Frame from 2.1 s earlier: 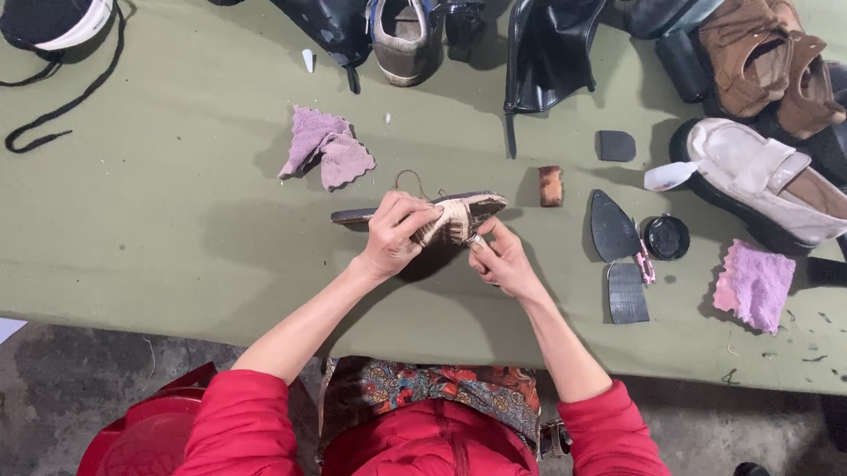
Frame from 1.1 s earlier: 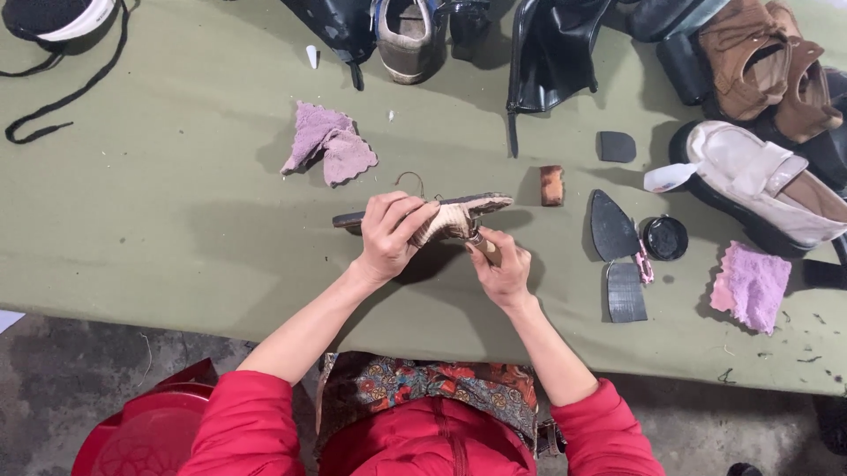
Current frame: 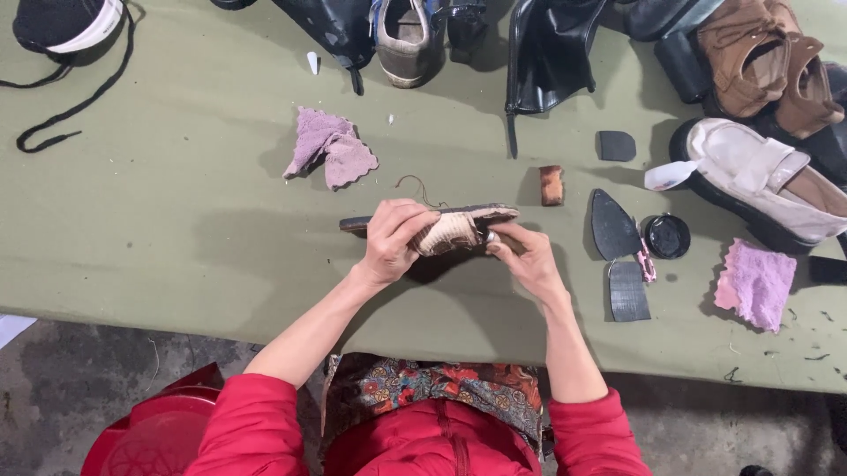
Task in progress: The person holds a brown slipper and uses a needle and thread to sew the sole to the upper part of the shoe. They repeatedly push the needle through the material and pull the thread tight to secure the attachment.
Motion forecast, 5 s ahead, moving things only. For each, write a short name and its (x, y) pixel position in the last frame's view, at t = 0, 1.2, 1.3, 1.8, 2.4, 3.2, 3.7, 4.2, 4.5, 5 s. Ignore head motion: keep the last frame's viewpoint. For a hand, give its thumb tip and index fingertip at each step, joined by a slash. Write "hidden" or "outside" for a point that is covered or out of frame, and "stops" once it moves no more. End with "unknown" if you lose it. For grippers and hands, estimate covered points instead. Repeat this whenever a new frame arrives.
brown slipper with cream strap: (434, 225) (433, 221) (434, 221) (433, 219) (429, 217) (419, 207) stops
wooden-handled sewing awl: (500, 241) (499, 238) (500, 238) (496, 237) (490, 239) (461, 221) (457, 213) stops
left hand: (428, 218)/(436, 217) (428, 212)/(433, 211) (430, 213)/(436, 212) (428, 212)/(434, 211) (431, 214)/(432, 207) (430, 181)/(428, 176) (428, 181)/(427, 179) (429, 181)/(427, 180) (428, 181)/(426, 180) (426, 172)/(422, 172)
right hand: (487, 244)/(484, 232) (490, 241)/(486, 230) (490, 241)/(485, 231) (486, 238)/(482, 228) (483, 242)/(479, 228) (459, 218)/(462, 217) (450, 214)/(460, 209) (457, 203)/(459, 210) (445, 214)/(456, 212) (453, 207)/(458, 210)

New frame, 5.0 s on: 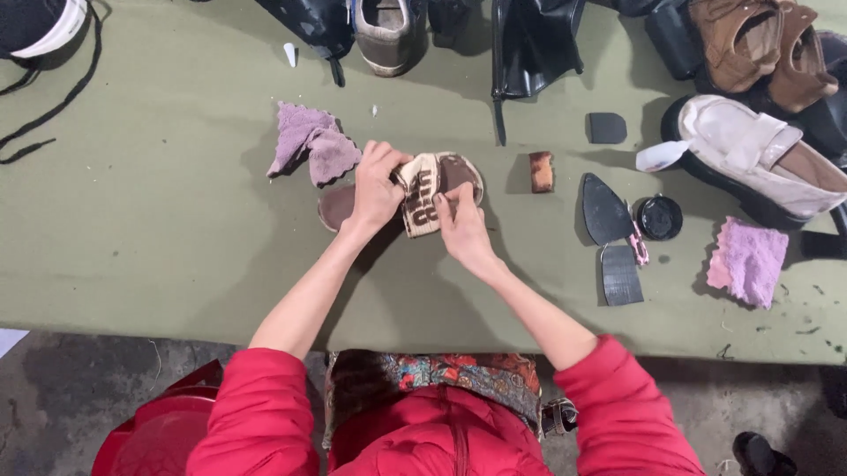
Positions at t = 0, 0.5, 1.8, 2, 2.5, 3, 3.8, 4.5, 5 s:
brown slipper with cream strap: (406, 194) (396, 197) (404, 204) (409, 203) (385, 200) (384, 207) (386, 205) (385, 205) (387, 191)
wooden-handled sewing awl: (446, 206) (452, 215) (456, 223) (456, 223) (434, 228) (420, 216) (414, 195) (418, 197) (434, 219)
left hand: (413, 165)/(409, 165) (400, 191)/(402, 193) (410, 203)/(411, 200) (408, 197)/(407, 190) (391, 183)/(393, 174) (389, 185)/(393, 175) (393, 182)/(399, 175) stops
right hand: (441, 200)/(447, 202) (445, 216)/(460, 202) (453, 223)/(458, 220) (456, 222)/(461, 223) (428, 232)/(434, 199) (413, 216)/(415, 191) (416, 203)/(406, 189) (419, 195)/(409, 189) (423, 216)/(437, 194)

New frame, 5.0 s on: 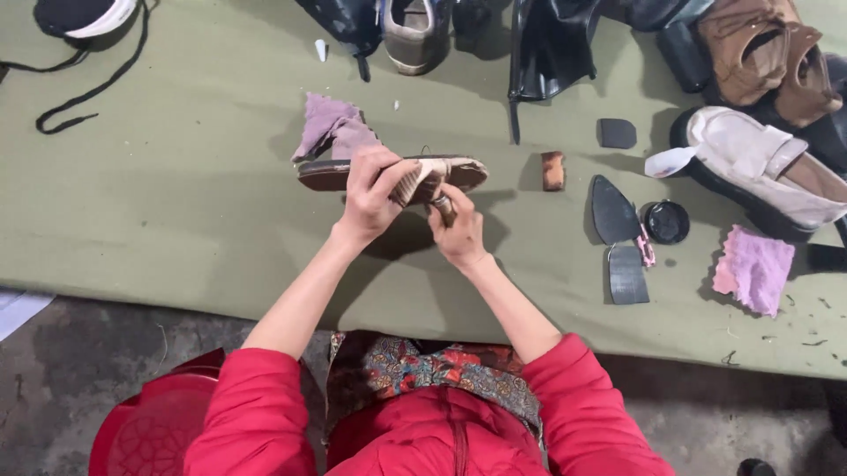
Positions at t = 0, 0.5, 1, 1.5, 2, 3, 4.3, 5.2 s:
brown slipper with cream strap: (402, 176) (400, 189) (407, 199) (407, 194) (406, 192) (439, 146) stops
wooden-handled sewing awl: (445, 209) (447, 217) (452, 221) (453, 217) (451, 212) hidden (491, 170) (475, 169)
left hand: (412, 164)/(415, 163) (401, 179)/(402, 180) (414, 204)/(415, 206) (418, 204)/(420, 209) (414, 200)/(419, 201) (423, 140)/(431, 141) (464, 114)/(458, 127) (477, 108)/(459, 122)
right hand: (434, 206)/(448, 185) (431, 217)/(456, 204) (435, 216)/(457, 214) (438, 212)/(458, 207) (433, 212)/(456, 204) (461, 191)/(473, 189) (488, 182)/(500, 165) (474, 175)/(480, 162)

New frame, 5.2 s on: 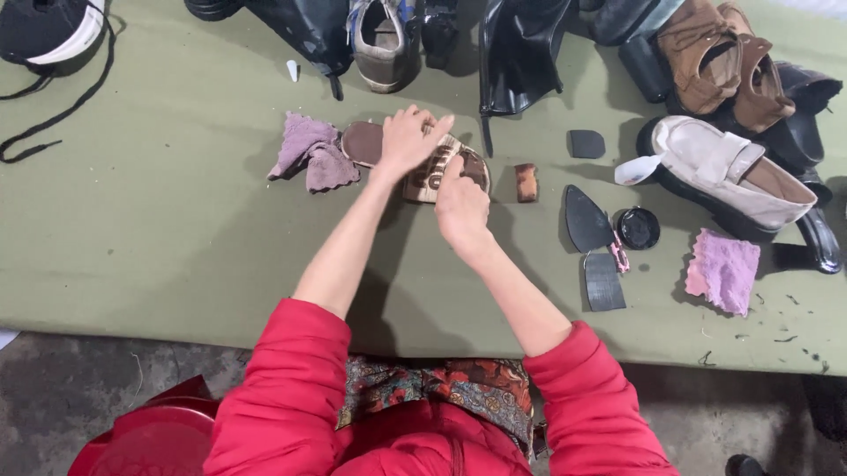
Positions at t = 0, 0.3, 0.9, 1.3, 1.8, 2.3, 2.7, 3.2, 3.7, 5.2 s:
brown slipper with cream strap: (418, 159) (419, 159) (416, 160) (417, 161) (418, 162) (406, 182) (403, 181) (402, 181) (405, 181) (418, 160)
wooden-handled sewing awl: (450, 180) (448, 179) (454, 180) (459, 181) (455, 182) (446, 211) (448, 206) (449, 208) (453, 208) (463, 205)
left hand: (451, 120)/(434, 133) (444, 127)/(433, 136) (441, 131)/(431, 139) (442, 132)/(434, 140) (441, 133)/(431, 140) (392, 171)/(392, 190) (395, 186)/(398, 198) (395, 197)/(401, 203) (385, 202)/(399, 204) (422, 172)/(416, 172)
right hand: (450, 186)/(455, 173) (450, 188)/(456, 172) (450, 184)/(462, 180) (462, 171)/(460, 173) (455, 176)/(462, 181) (438, 209)/(454, 196) (432, 207)/(451, 192) (435, 205)/(448, 200) (438, 200)/(454, 200) (457, 191)/(474, 177)

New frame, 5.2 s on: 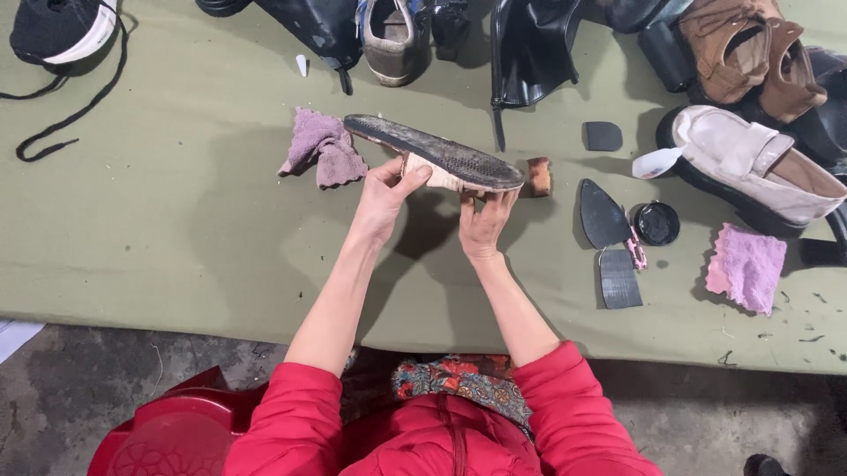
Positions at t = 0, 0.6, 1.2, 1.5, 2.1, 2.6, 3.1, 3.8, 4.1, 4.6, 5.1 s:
brown slipper with cream strap: (431, 156) (424, 166) (405, 169) (404, 171) (406, 174) (405, 174) (407, 173) (417, 121) (410, 129) (410, 133) (412, 136)
wooden-handled sewing awl: (478, 201) (474, 196) (451, 204) (437, 209) (438, 209) (444, 205) (446, 204) (452, 164) (443, 165) (444, 169) (446, 173)
left hand: (436, 168)/(429, 169) (420, 155)/(417, 178) (397, 146)/(408, 167) (399, 145)/(408, 169) (398, 151)/(404, 173) (400, 152)/(404, 178) (405, 152)/(409, 178) (423, 91)/(422, 126) (410, 106)/(412, 135) (411, 111)/(416, 139) (412, 114)/(415, 142)
right hand: (472, 187)/(489, 173) (465, 184)/(472, 180) (442, 204)/(447, 198) (442, 195)/(439, 215) (440, 200)/(431, 222) (444, 205)/(437, 197) (445, 201)/(440, 192) (467, 142)/(450, 158) (451, 144)/(443, 160) (452, 154)/(442, 159) (453, 155)/(445, 170)

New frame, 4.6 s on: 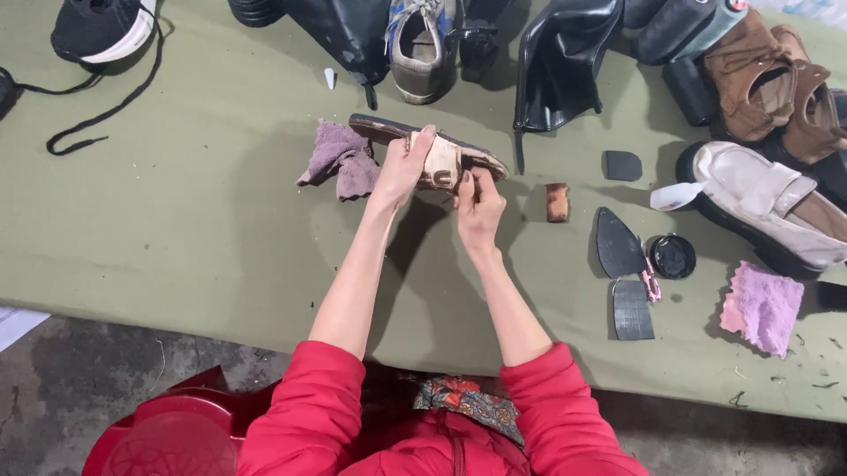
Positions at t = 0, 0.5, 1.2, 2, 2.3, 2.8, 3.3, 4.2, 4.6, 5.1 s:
brown slipper with cream strap: (430, 151) (432, 155) (429, 154) (424, 168) (421, 188) (418, 196) (413, 195) (424, 186) (437, 168) (436, 169)
wooden-handled sewing awl: (462, 189) (463, 192) (465, 199) (473, 212) (476, 219) (478, 222) (475, 219) (479, 218) (476, 206) (476, 207)
thin brown thread: hidden hidden hidden hidden hidden hidden (434, 168) (414, 142) (449, 148) (450, 148)
left hand: (433, 130)/(436, 158) (434, 133)/(434, 161) (432, 133)/(436, 162) (425, 160)/(421, 200) (402, 136)/(409, 135) (444, 181)/(449, 175) (445, 164)/(437, 160) (411, 97)/(417, 93) (427, 144)/(435, 138) (447, 153)/(445, 148)
right hand: (470, 174)/(461, 178) (471, 175)/(462, 189) (471, 170)/(465, 189) (442, 206)/(451, 192) (452, 214)/(451, 199) (453, 214)/(457, 215) (452, 211)/(456, 221) (459, 204)/(462, 216) (477, 199)/(468, 212) (472, 201)/(466, 212)

